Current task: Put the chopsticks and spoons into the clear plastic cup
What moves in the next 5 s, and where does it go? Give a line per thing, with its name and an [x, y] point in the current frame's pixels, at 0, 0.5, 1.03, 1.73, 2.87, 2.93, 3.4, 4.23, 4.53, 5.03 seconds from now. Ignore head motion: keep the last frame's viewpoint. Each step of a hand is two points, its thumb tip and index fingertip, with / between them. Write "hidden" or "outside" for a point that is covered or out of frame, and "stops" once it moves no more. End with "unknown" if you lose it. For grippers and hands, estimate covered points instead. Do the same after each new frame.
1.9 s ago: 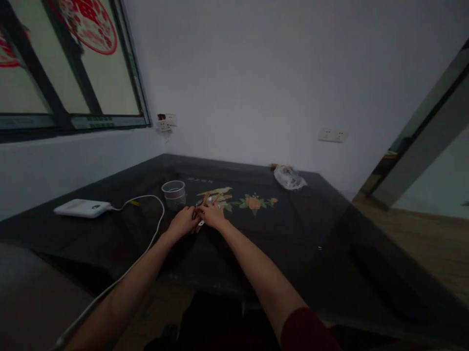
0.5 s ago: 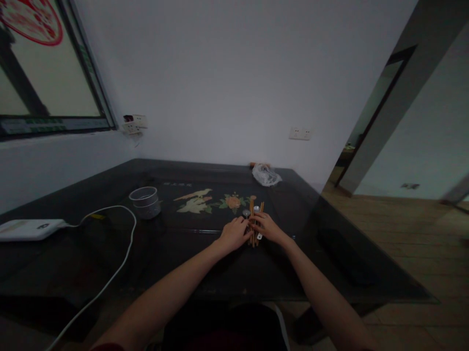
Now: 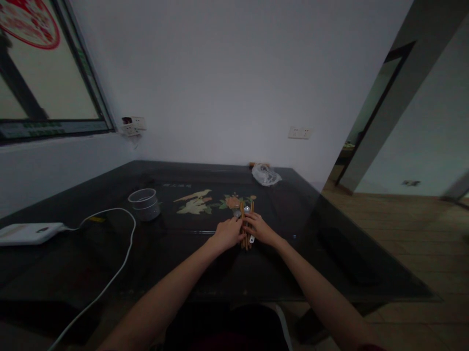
clear plastic cup: [144, 205] [144, 205] [144, 205] [146, 204] hidden hidden [220, 212] [226, 217] stops
white ceramic spoon: [252, 237] [254, 236] [255, 229] stops
metal spoon: [242, 225] [239, 234] [234, 229] stops
left hand: [246, 234]/[243, 225] [246, 224]/[243, 219] [163, 192]/[158, 181] [155, 208]/[132, 197] unknown
right hand: [244, 228]/[240, 221] [244, 226]/[241, 219] [247, 222]/[244, 216] [257, 214]/[255, 213] stops

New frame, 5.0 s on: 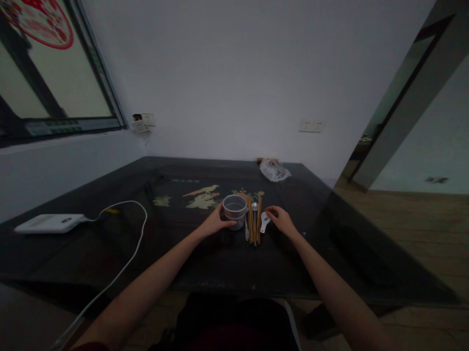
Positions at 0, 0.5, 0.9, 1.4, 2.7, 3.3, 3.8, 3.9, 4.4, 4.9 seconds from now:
pair of wooden chopsticks: [254, 222] [254, 222] [254, 222] [253, 222] [253, 209] [244, 208] [239, 209] [240, 211] [244, 213] [246, 214]
left hand: [236, 223]/[232, 201] [221, 201]/[220, 190] [239, 235]/[244, 235] [249, 249]/[251, 251] [249, 246]/[251, 249] [238, 223]/[239, 225] [239, 226]/[241, 223] [239, 227]/[241, 224] [241, 230]/[244, 230] [242, 232]/[245, 232]
right hand: [268, 213]/[266, 211] [268, 212]/[265, 211] [267, 211]/[265, 210] [251, 208]/[251, 202] [252, 203]/[255, 196] [241, 206]/[241, 197] [237, 210]/[235, 204] [237, 211]/[236, 205] [241, 210]/[238, 209] [243, 207]/[243, 206]

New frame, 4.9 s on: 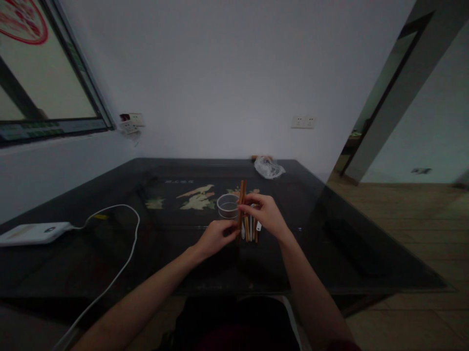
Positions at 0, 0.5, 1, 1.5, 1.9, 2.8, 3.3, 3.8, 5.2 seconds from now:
pair of wooden chopsticks: [241, 213] [242, 212] [241, 213] [241, 213] [239, 212] [232, 178] [230, 187] stops
left hand: [239, 231]/[241, 231] [239, 232]/[241, 232] [231, 223]/[234, 222] [233, 220]/[218, 195] [236, 224]/[227, 203] stops
right hand: [238, 206]/[238, 205] [239, 206]/[239, 205] [239, 207]/[239, 207] [239, 205]/[239, 204] [237, 207]/[237, 204] [231, 171]/[232, 172] [226, 184]/[229, 186] [227, 184]/[229, 186] [237, 180]/[236, 180]

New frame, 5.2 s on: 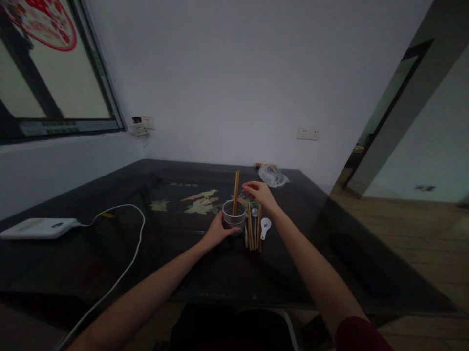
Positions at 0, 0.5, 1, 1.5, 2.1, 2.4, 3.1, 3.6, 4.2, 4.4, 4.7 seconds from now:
pair of wooden chopsticks: [250, 226] [250, 226] [250, 226] [250, 226] [250, 226] [250, 226] [250, 226] [250, 226] [267, 223] [271, 223] [277, 223]
white ceramic spoon: [265, 227] [265, 227] [265, 227] [265, 227] [265, 227] [265, 227] [265, 227] [276, 229] [278, 230] stops
left hand: [239, 229]/[232, 210] [239, 230]/[232, 210] [236, 229]/[231, 209] [236, 229]/[230, 210] [235, 227]/[229, 206] [222, 207]/[216, 193] [260, 233]/[264, 231] [259, 222]/[257, 222] [260, 220]/[259, 216] [259, 220]/[259, 211] [265, 219]/[263, 208]
right hand: [243, 187]/[242, 187] [280, 206]/[276, 208] [273, 212]/[270, 215] stops

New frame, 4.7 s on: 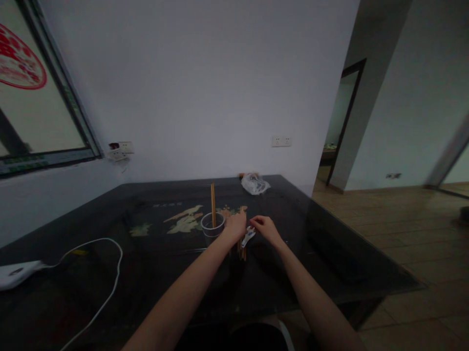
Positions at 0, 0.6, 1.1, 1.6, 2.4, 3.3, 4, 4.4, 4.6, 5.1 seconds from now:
pair of wooden chopsticks: [240, 229] [237, 230] [215, 224] [196, 228] [201, 229] [203, 231] [205, 232] [205, 231] [205, 229] [186, 197]
left hand: [245, 227]/[243, 217] [244, 235]/[242, 227] [225, 219]/[226, 222] [215, 217]/[215, 218] [214, 218]/[213, 218] [215, 220]/[215, 221] [213, 220]/[216, 220] [212, 220]/[214, 222] [211, 219]/[213, 220] [189, 187]/[190, 187]
right hand: [250, 221]/[250, 225] [241, 221]/[241, 228] [226, 220]/[227, 227] [213, 227]/[213, 233] [211, 230]/[213, 237] [228, 216]/[226, 218] [215, 242]/[218, 215] stops

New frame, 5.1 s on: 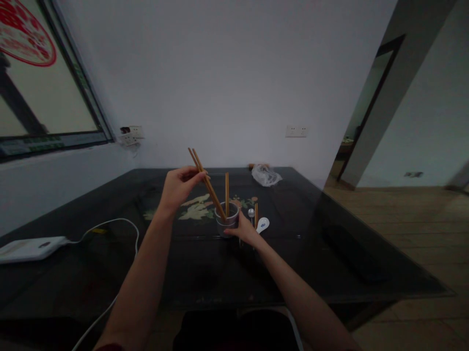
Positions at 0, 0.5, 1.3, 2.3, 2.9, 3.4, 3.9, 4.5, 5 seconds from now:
pair of wooden chopsticks: [208, 184] [212, 178] [222, 195] stops
left hand: [208, 175]/[207, 175] [211, 165]/[210, 166] [225, 189]/[223, 191] [226, 191]/[224, 192] [227, 192]/[223, 193] [210, 201]/[210, 199] [218, 226]/[220, 214] stops
right hand: [225, 233]/[231, 208] [225, 234]/[232, 209] [225, 233]/[231, 208] [225, 234]/[231, 208] [226, 235]/[231, 208] [226, 234]/[231, 208] [228, 232]/[231, 209] [229, 232]/[232, 211] [247, 221]/[246, 208]

